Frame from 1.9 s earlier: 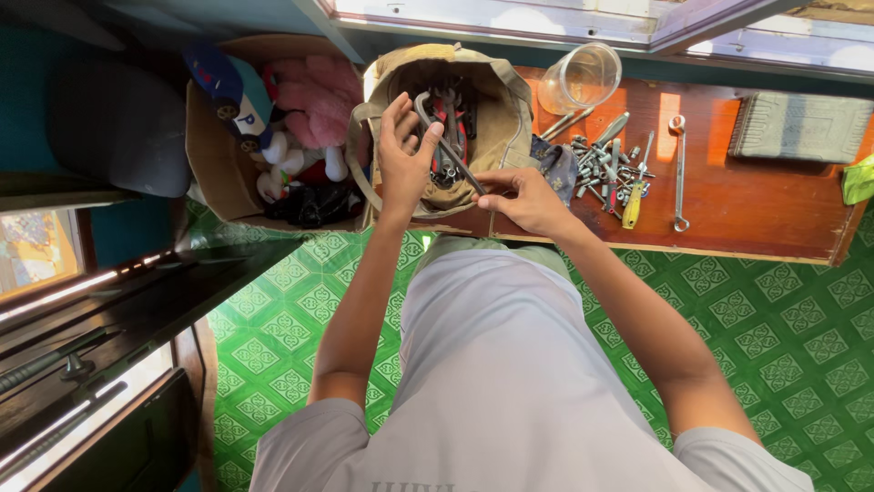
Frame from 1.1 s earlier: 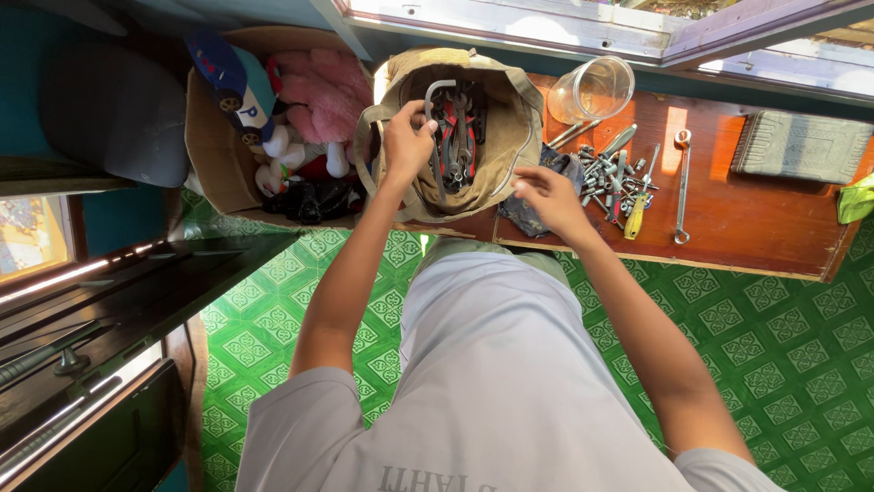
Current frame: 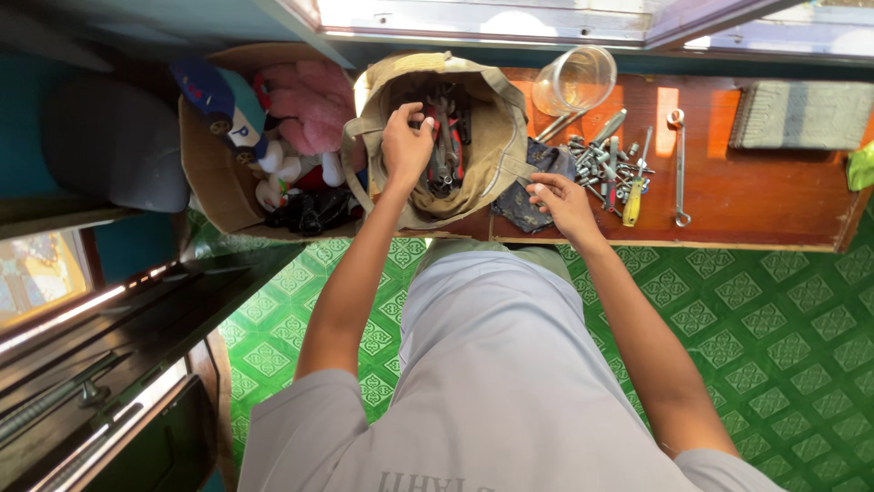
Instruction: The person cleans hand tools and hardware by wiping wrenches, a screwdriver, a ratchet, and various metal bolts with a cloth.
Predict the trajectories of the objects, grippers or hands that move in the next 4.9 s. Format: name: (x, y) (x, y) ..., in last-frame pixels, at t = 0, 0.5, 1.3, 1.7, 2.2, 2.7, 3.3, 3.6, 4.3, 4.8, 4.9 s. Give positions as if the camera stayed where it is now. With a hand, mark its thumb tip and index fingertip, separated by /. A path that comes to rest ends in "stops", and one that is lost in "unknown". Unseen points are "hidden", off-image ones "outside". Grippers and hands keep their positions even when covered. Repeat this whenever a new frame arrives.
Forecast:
long silver ring wrench: (680, 168) (680, 168) (680, 168) (680, 168) (680, 168) (683, 159) (684, 154) (688, 153) (695, 171) (706, 163) (698, 165)
dark blue-grey patterned cloth: (533, 184) (533, 184) (533, 184) (533, 184) (533, 184) (533, 184) (533, 184) (533, 184) (568, 188) (637, 178) (647, 163)
left hand: (429, 122)/(419, 108) (518, 177)/(520, 167) (641, 198)/(635, 186) (686, 188)/(678, 177) (700, 201)/(687, 189) (699, 211)/(685, 199) (695, 197)/(682, 184) (635, 193)/(624, 181) (612, 202)/(601, 195) (678, 201)/(676, 193) (694, 189)/(691, 178)
right hand: (538, 187)/(532, 178) (560, 179)/(553, 168) (737, 178)/(722, 170) (763, 185)/(753, 189) (731, 176)/(739, 166) (724, 174)/(726, 170) (731, 169)/(722, 167) (738, 169)/(726, 173) (755, 188)/(743, 200) (792, 186)/(773, 211) (797, 189)/(776, 217)

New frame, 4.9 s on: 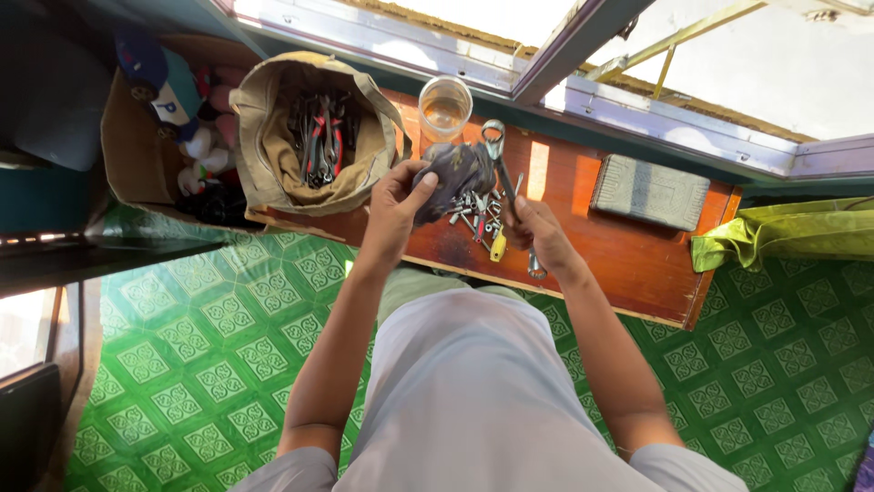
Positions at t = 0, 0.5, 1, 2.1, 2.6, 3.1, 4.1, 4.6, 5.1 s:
long silver ring wrench: (509, 195) (483, 205) (458, 181) (416, 186) (402, 171) (448, 166) (492, 153) (499, 108) (579, 148)
dark blue-grey patterned cloth: (453, 178) (459, 151) (418, 139) (390, 122) (371, 99) (455, 149) (509, 132) (514, 170) (519, 195)
left hand: (429, 178)/(432, 170) (450, 153)/(445, 116) (420, 125)/(415, 119) (386, 130)/(388, 107) (359, 100)/(373, 83) (441, 152)/(450, 135) (471, 122)/(484, 118) (495, 136)/(507, 135) (537, 172)/(540, 175)
right hand: (522, 199)/(515, 226) (496, 199)/(489, 232) (471, 197)/(468, 206) (425, 206)/(411, 231) (425, 194)/(399, 230) (474, 176)/(446, 211) (512, 178)/(509, 204) (499, 192)/(491, 179) (557, 151)/(544, 140)

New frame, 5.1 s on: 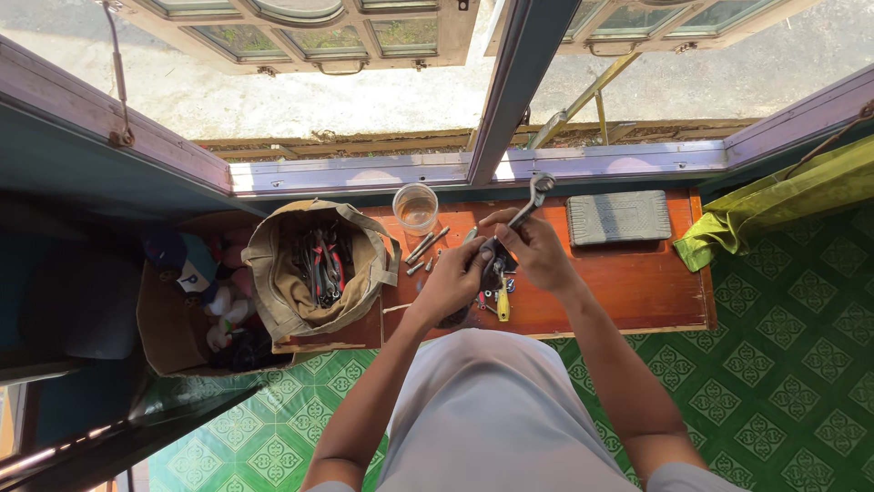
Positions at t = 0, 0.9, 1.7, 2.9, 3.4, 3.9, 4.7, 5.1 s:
long silver ring wrench: (513, 224) (527, 212) (539, 202) (538, 206) (531, 207) (528, 214) (514, 209) (512, 208)
dark blue-grey patterned cloth: (478, 277) (465, 285) (461, 247) (464, 233) (457, 247) (452, 258) (418, 270) (433, 272)
left hand: (488, 253)/(492, 254) (455, 234)/(458, 245) (465, 245)/(462, 227) (455, 254)/(474, 221) (451, 247)/(457, 227) (444, 255)/(448, 250) (407, 271)/(411, 262) (451, 262)/(448, 261)
right hand: (497, 232)/(484, 225) (517, 218)/(521, 198) (531, 208)/(541, 196) (522, 215)/(530, 199) (529, 212)/(537, 196) (511, 222)/(516, 208) (499, 225)/(497, 204) (500, 222)/(497, 202)

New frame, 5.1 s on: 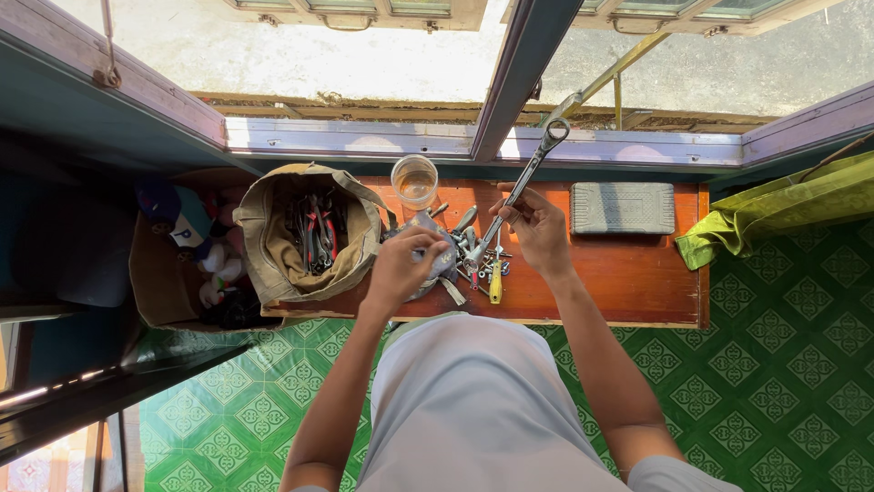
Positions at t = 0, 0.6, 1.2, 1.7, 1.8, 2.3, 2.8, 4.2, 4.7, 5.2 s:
long silver ring wrench: (513, 197) (517, 196) (516, 192) (509, 197) (507, 198) (486, 202) (418, 216) (324, 229) (328, 238) (320, 236)
dark blue-grey patterned cloth: (430, 253) (411, 247) stops
left hand: (445, 247)/(444, 245) (478, 264)/(479, 236) (456, 253)/(470, 237) (452, 253)/(457, 240) (456, 262)/(453, 242) (420, 260)/(419, 247) (334, 261)/(348, 257) (284, 238)/(281, 233) (297, 248)/(294, 244) (290, 247)/(285, 242)
right hand: (500, 210)/(499, 188) (502, 209)/(506, 187) (515, 193)/(513, 179) (523, 186)/(518, 167) (519, 188)/(516, 169) (493, 194)/(486, 179) (405, 207)/(403, 199) (296, 217)/(299, 215) (349, 239)/(349, 239) (347, 245)/(345, 244)

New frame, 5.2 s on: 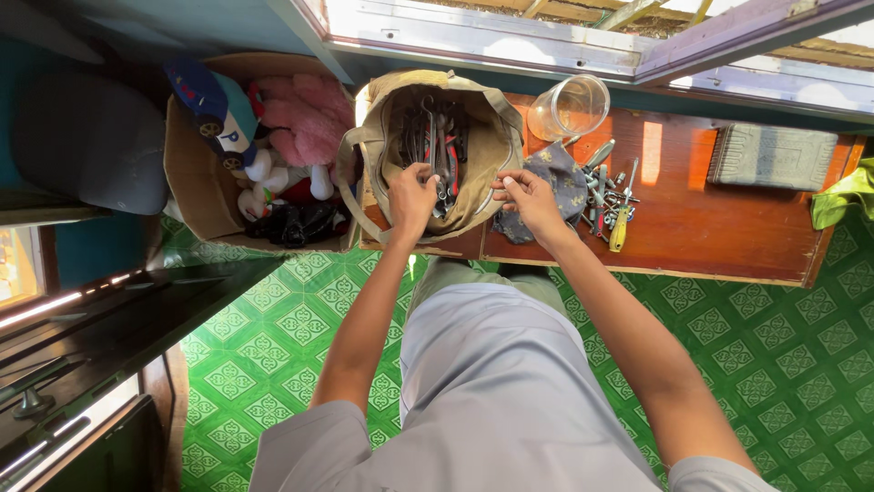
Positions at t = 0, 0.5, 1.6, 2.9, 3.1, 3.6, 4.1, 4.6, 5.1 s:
dark blue-grey patterned cloth: (552, 186) (552, 186) (552, 186) (590, 171) (605, 196) (648, 207) (712, 200) (726, 202) (659, 165)
yellow-handled screwdriver: (623, 216) (623, 216) (623, 216) (639, 204) (639, 208) (685, 181) (764, 194) (693, 216) (724, 226)
left hand: (436, 175)/(428, 168) (465, 182)/(467, 180) (626, 202)/(599, 144) (599, 204)/(599, 193) (618, 198)/(613, 190) (661, 199)/(655, 197) (732, 198)/(737, 196) (725, 205)/(725, 220) (683, 163)/(694, 160)
right hand: (508, 179)/(499, 176) (525, 175)/(517, 194) (647, 201)/(644, 191) (651, 212)/(666, 204) (652, 216)/(666, 208) (717, 192)/(699, 181) (824, 202)/(793, 203) (756, 230)/(733, 251) (780, 224)/(749, 246)

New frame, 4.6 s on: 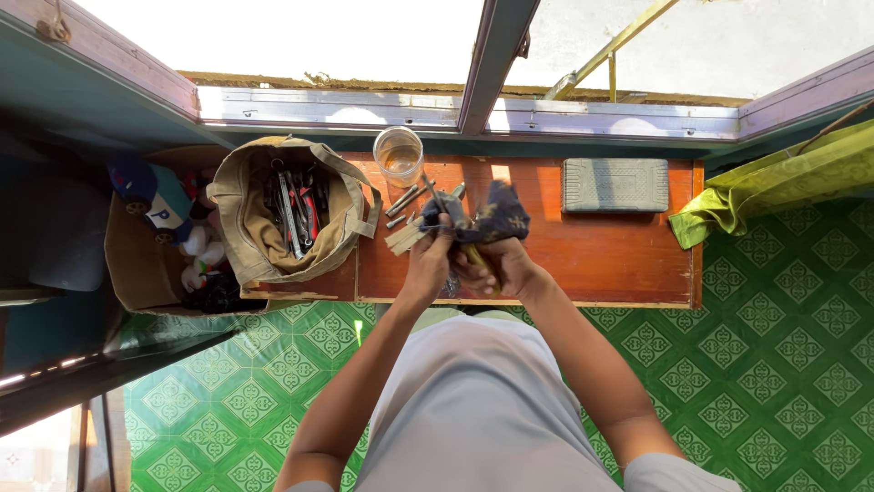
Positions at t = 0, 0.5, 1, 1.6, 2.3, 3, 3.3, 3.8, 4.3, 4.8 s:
dark blue-grey patterned cloth: (478, 221) (378, 192) (452, 224) (447, 212) (408, 206) (390, 237) (422, 220) (398, 201) (372, 212) (378, 229)
yellow-handled screwdriver: (462, 238) (488, 243) (464, 231) (449, 240) (448, 233) (425, 258) (416, 233) (407, 230) (350, 176) (378, 181)
left hand: (445, 219)/(462, 234) (341, 181)/(362, 180) (405, 227)/(436, 222) (429, 214)/(431, 202) (404, 231)/(411, 210) (375, 227)/(380, 219) (418, 231)/(420, 224) (394, 216)/(399, 213) (354, 208)/(353, 188) (376, 227)/(376, 201)
right hand: (479, 239)/(467, 259) (495, 231)/(481, 254) (476, 225)/(460, 241) (460, 230)/(445, 246) (461, 242)/(443, 234) (439, 268)/(430, 272) (431, 256)/(427, 230) (428, 239)/(419, 235) (425, 207)/(411, 208) (391, 169)/(386, 173)

